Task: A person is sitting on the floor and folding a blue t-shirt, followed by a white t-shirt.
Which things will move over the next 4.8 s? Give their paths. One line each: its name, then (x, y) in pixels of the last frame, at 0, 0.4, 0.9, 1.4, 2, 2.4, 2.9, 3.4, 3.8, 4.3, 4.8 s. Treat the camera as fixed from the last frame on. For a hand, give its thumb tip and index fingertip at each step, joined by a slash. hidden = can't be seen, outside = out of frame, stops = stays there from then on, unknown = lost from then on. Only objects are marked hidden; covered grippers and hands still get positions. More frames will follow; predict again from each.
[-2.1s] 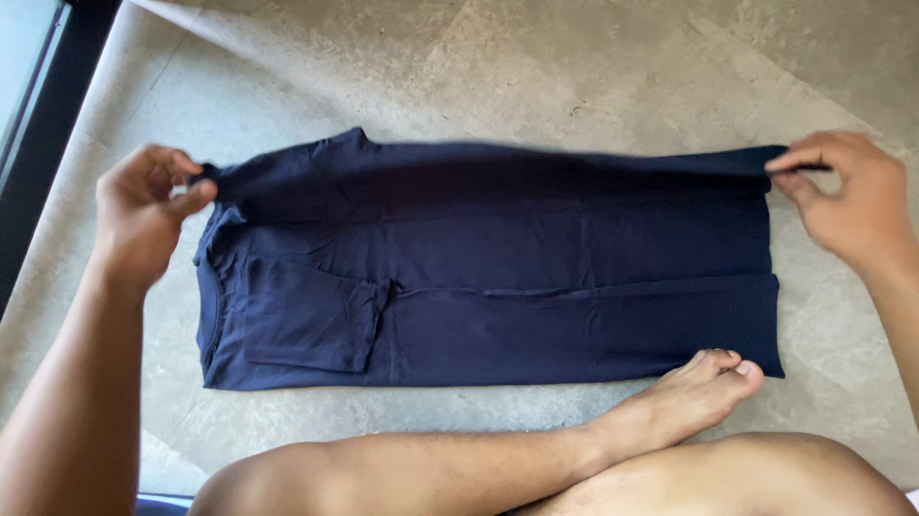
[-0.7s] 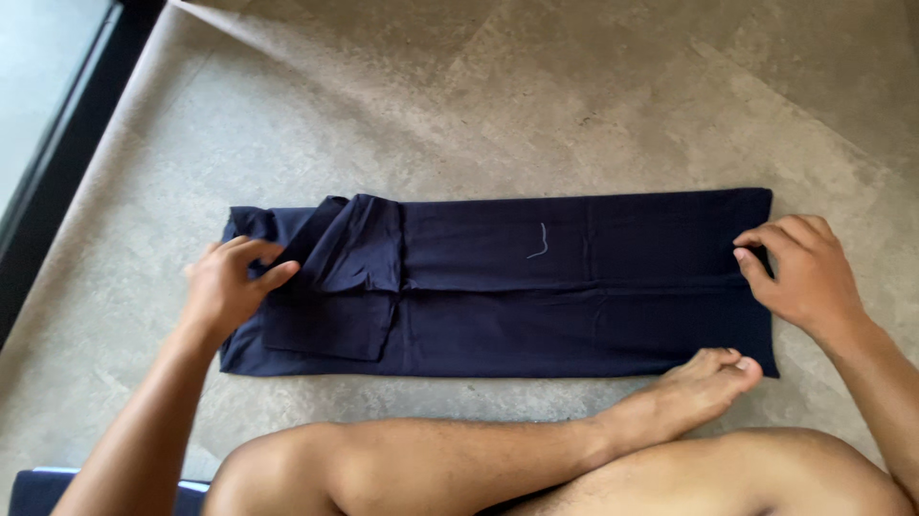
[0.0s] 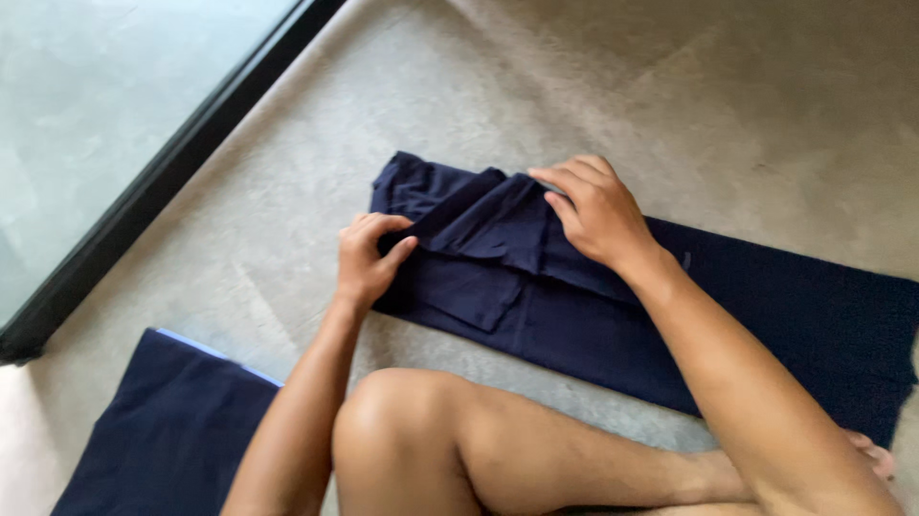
navy blue t-shirt: (617, 308) (567, 302) (592, 301) (619, 304) (608, 295) (600, 308) (602, 301) (591, 297) (578, 311) (602, 310) (622, 304)
left hand: (416, 238)/(411, 225) (399, 229)/(398, 220) (398, 218)/(387, 195) (410, 164)/(397, 168) (414, 236)/(406, 184) (416, 256)/(399, 232) (405, 252)/(394, 241) (403, 257)/(393, 214) (404, 259)/(392, 206) (406, 256)/(421, 209) (409, 255)/(430, 209)
right hand: (546, 196)/(531, 177) (475, 183)/(474, 170) (558, 206)/(553, 174) (738, 265)/(750, 263) (656, 238)/(661, 212) (516, 237)/(546, 208) (518, 266)/(539, 231) (469, 257)/(476, 216) (434, 214)/(445, 158) (564, 241)/(584, 188) (916, 399)/outside

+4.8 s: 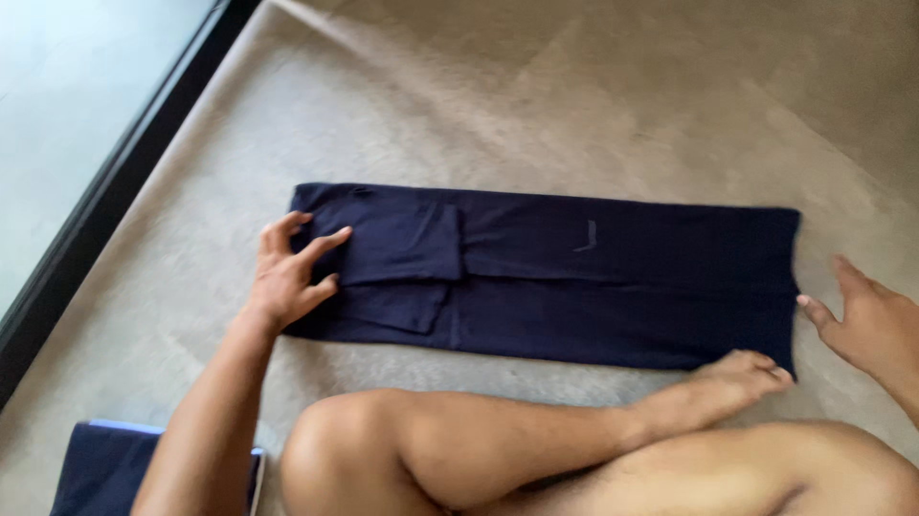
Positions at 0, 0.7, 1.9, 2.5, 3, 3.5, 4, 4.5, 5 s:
navy blue t-shirt: (543, 280) (571, 269) (708, 289) (698, 278) (702, 272) (718, 275) (681, 276) (694, 250) (696, 258)
left hand: (335, 280)/(344, 232) (647, 208)/(678, 179) (822, 228)/(827, 225) (825, 194)/(837, 192) (827, 189)/(856, 192) (835, 162)/(862, 176) (765, 183)/(775, 189) (777, 260)/(754, 214) (781, 250)/(782, 208)
right hand: (804, 301)/(838, 257) (768, 358)/(803, 355) (822, 354)/(832, 359) (834, 342)/(859, 344) (833, 338)/(856, 343) (848, 339)/(864, 337) (808, 341)/(805, 334) (822, 342)/(809, 333) (819, 337)/(811, 338)

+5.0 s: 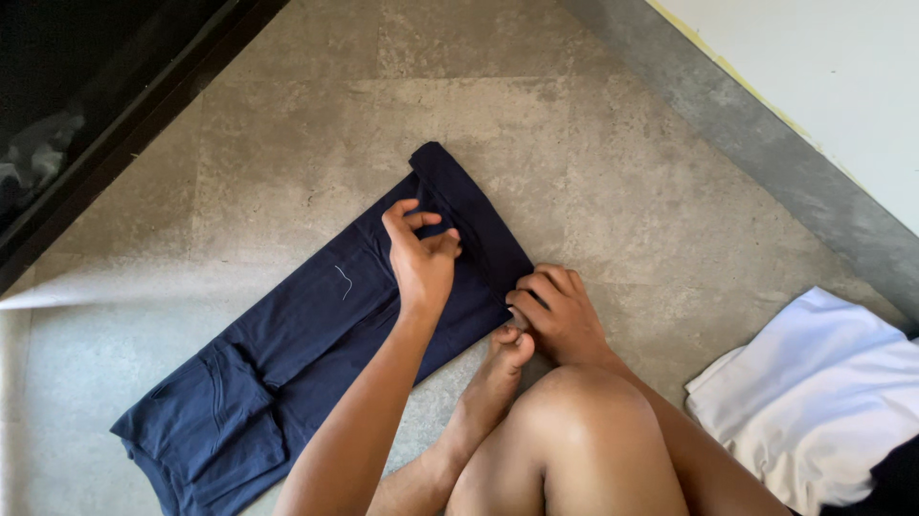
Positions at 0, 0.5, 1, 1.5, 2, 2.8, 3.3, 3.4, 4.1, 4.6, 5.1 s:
navy blue t-shirt: (330, 330) (323, 330) (314, 321) (383, 317) (390, 316) (365, 328) (373, 324) (373, 325) (376, 326) (312, 367) (207, 430)
left hand: (449, 234)/(415, 204) (446, 171)/(410, 161) (443, 159)/(419, 163) (442, 146)/(437, 150) (444, 151)/(419, 149) (429, 212)/(423, 182) (460, 182)/(477, 174) (468, 186)/(477, 180) (433, 161)/(446, 164) (342, 187)/(359, 195) (159, 340)/(156, 354)
right hand: (510, 300)/(512, 301) (512, 306)/(505, 291) (526, 307)/(523, 310) (530, 306)/(526, 310) (532, 304)/(530, 312) (530, 304)/(527, 307) (537, 300)/(525, 294) (533, 285)/(534, 263) (522, 294)/(537, 285) (496, 354)/(484, 343) (285, 495)/(265, 490)

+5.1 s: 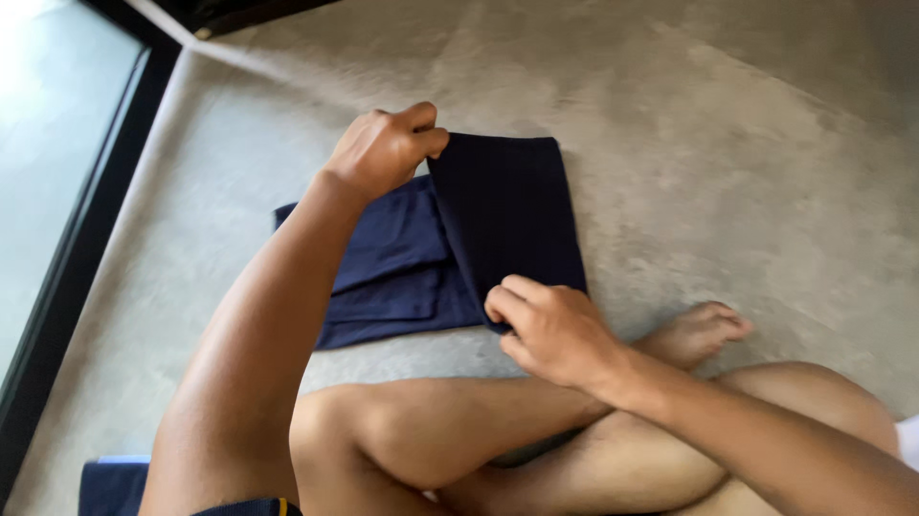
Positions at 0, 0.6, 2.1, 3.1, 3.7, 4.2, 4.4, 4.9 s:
navy blue t-shirt: (452, 244) (366, 255) (342, 270) (353, 260) (372, 261) stops
left hand: (432, 141)/(428, 152) (244, 214)/(256, 205) (274, 341)/(245, 328) (273, 330)/(279, 297) (291, 330)/(285, 304) (277, 363)/(291, 322) (276, 349)/(292, 326) (287, 338)/(290, 323)
right hand: (507, 335)/(501, 321) (316, 353)/(306, 344) (260, 212)/(231, 199) (410, 233)/(424, 180) (493, 350)/(447, 270) (499, 307)/(458, 282) (499, 299)/(471, 279) (494, 268)/(480, 273)

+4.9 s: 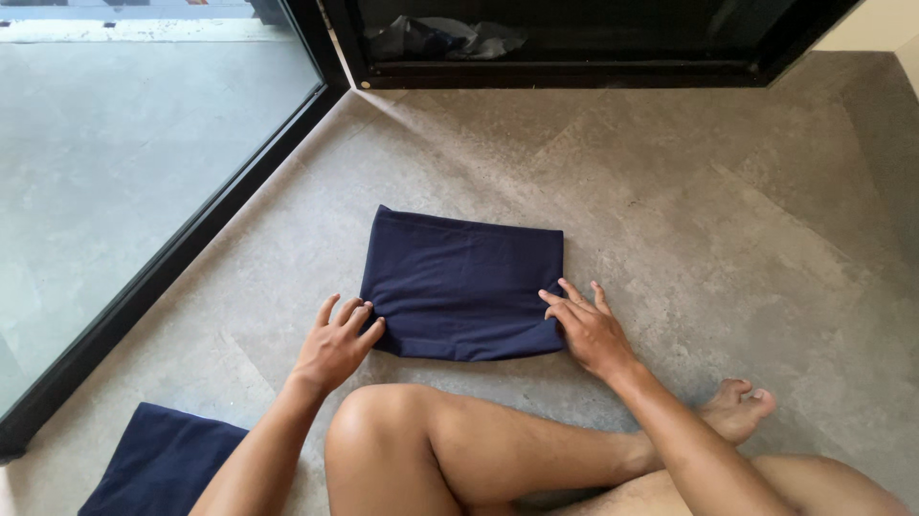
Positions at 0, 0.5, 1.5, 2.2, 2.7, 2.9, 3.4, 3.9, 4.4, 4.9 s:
navy blue t-shirt: (462, 287) (468, 290) (510, 298) (509, 294) (407, 280) (329, 311) outside outside outside outside
left hand: (368, 337)/(379, 323) (368, 340)/(372, 316) (422, 290)/(407, 250) (421, 311)/(427, 275) (324, 347)/(302, 284) (246, 405)/(207, 340) outside outside outside outside
right hand: (565, 318)/(552, 320) (575, 328)/(560, 325) (593, 281)/(614, 249) (585, 298)/(590, 257) (492, 273)/(491, 218) (413, 284)/(400, 228) (198, 438)/(135, 408) (227, 474)/(200, 432) (239, 453)/(244, 435) (248, 459)/(256, 442)

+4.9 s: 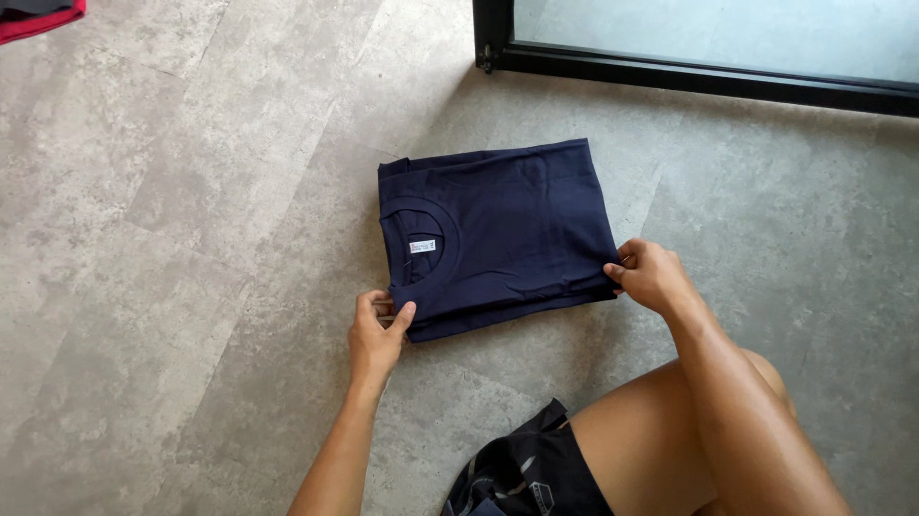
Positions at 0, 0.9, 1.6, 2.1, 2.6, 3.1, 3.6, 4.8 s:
left hand: (411, 303)/(386, 297) (480, 282)/(455, 220) (587, 281)/(577, 225) (780, 343)/(786, 307) outside outside outside outside
right hand: (609, 272)/(616, 266) (570, 288)/(562, 238) (609, 277)/(616, 232) (804, 345)/(814, 325) outside outside outside outside

